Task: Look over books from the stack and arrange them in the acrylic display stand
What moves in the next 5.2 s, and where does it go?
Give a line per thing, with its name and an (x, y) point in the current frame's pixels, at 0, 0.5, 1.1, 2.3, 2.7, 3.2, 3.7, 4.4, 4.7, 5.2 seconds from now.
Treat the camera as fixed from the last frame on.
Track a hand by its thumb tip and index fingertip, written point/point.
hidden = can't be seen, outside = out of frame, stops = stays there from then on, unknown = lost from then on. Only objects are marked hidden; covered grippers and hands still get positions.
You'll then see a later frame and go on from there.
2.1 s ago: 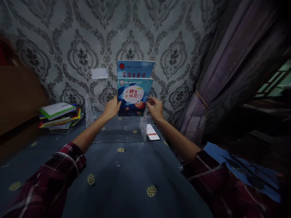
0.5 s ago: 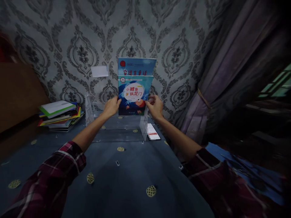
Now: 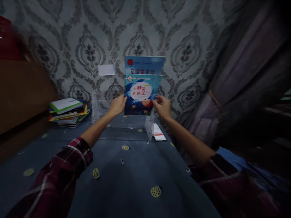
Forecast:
thin white and grey booklet: (65, 103) (65, 103) (65, 103) (62, 109) (65, 104) (68, 101) (65, 101) (65, 104) stops
green book with cartoon picture: (64, 107) (64, 107) (64, 107) (61, 112) (65, 107) hidden hidden (62, 107) stops
left hand: (126, 98)/(126, 100) (124, 102)/(123, 103) (75, 110)/(74, 109) (65, 119)/(68, 114) (69, 112)/(71, 107) (66, 106)/(66, 102) (60, 105)/(62, 102) (64, 112)/(66, 107) (67, 112)/(66, 109) (67, 110)/(68, 110)
right hand: (152, 100)/(153, 98) (152, 103)/(154, 101) (151, 108)/(154, 106) (121, 153)/(121, 153) stops

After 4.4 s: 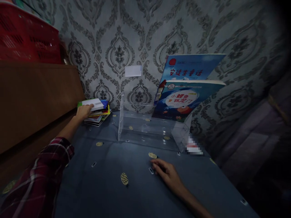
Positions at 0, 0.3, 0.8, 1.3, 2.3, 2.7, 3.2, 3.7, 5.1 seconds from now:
thin white and grey booklet: (93, 104) (95, 105) (94, 104) (95, 107) (104, 154) (113, 168) (133, 180) (151, 193) (147, 193)
left hand: (91, 111)/(93, 106) (94, 111)/(93, 108) (94, 110)/(95, 110) (93, 114)/(96, 112) (108, 172)/(112, 168) (117, 162)/(118, 156) (119, 164)/(117, 158) (135, 180)/(135, 176) (129, 173)/(134, 168)
right hand: (153, 164)/(149, 164) (152, 164)/(149, 164) (152, 164)/(149, 164) (152, 164)/(149, 163) (152, 165)/(148, 162) (152, 167)/(148, 165) (154, 167)/(150, 165) (144, 186)/(138, 175) (137, 172)/(126, 158)

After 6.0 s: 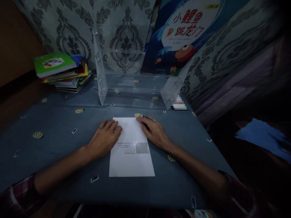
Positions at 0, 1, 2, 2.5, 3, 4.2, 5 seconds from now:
thin white and grey booklet: (131, 146) (131, 143) (129, 145) (129, 145) (130, 145) (129, 142) (126, 117)
left hand: (117, 132)/(119, 130) (137, 168)/(153, 172) (116, 125)/(120, 121) (116, 125)/(121, 122) (114, 124)/(116, 121) (120, 135)/(127, 129) (117, 124)/(119, 114)
right hand: (142, 124)/(134, 119) (141, 125)/(134, 119) (122, 183)/(108, 183) (153, 175)/(141, 174) (147, 149)/(140, 143) (143, 129)/(138, 125) (139, 124)/(136, 130)

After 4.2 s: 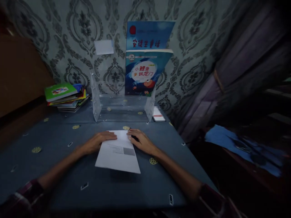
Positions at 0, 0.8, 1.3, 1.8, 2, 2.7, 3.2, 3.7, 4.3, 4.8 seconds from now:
thin white and grey booklet: (118, 150) (115, 128) (122, 131) (126, 125) (129, 120) (145, 65) (144, 56) (143, 66) (143, 77) (143, 77)
left hand: (111, 144)/(117, 139) (108, 133)/(110, 126) (111, 134)/(114, 129) (115, 128)/(118, 128) (119, 127)/(122, 125) (126, 78)/(131, 77) (128, 69)/(131, 68) (127, 78)/(127, 78) (128, 84)/(127, 85) (129, 81)/(127, 82)
right hand: (130, 137)/(127, 135) (124, 132)/(124, 138) (132, 131)/(130, 132) (136, 130)/(133, 131) (140, 128)/(137, 129) (156, 78)/(151, 81) (156, 67)/(151, 69) (153, 74)/(151, 77) (153, 83)/(154, 84) (153, 81)/(158, 79)

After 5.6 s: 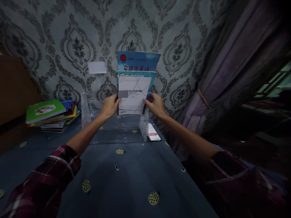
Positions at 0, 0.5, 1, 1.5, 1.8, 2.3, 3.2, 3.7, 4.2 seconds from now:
green book with cartoon picture: (45, 110) (45, 110) (45, 110) (45, 110) (45, 110) (45, 110) (46, 109) (42, 107) (8, 122)
left hand: (119, 99)/(118, 101) (120, 101)/(118, 100) (120, 99)/(119, 100) (120, 99)/(118, 101) (120, 100)/(118, 102) (120, 101)/(117, 102) (57, 115)/(52, 108) (34, 116)/(37, 109) outside
right hand: (143, 100)/(146, 99) (145, 101)/(146, 96) (147, 97)/(147, 98) (147, 98)/(147, 98) (147, 99)/(147, 97) (147, 99)/(146, 97) (131, 144)/(129, 143) (127, 151)/(125, 153) (127, 152)/(125, 153)

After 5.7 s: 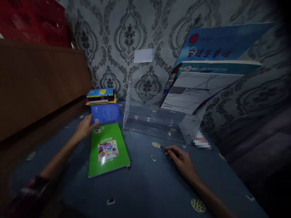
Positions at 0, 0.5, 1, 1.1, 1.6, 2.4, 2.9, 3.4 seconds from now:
green book with cartoon picture: (108, 149) (108, 149) (108, 149) (108, 149) (110, 158) (149, 188) stops
thin royal blue booklet: (106, 113) (104, 101) (100, 94) stops
left hand: (99, 126)/(96, 119) (96, 105)/(94, 103) (93, 97)/(95, 103) (97, 107)/(96, 111) (102, 134)/(103, 132) (138, 140)/(140, 140) (132, 140)/(135, 139) (133, 146)/(138, 138)
right hand: (167, 150)/(164, 149) (167, 149)/(164, 149) (167, 149)/(164, 150) (164, 151)/(161, 152) (140, 174)/(135, 163) (176, 155)/(175, 147) (177, 162)/(173, 151) (144, 158)/(138, 148)

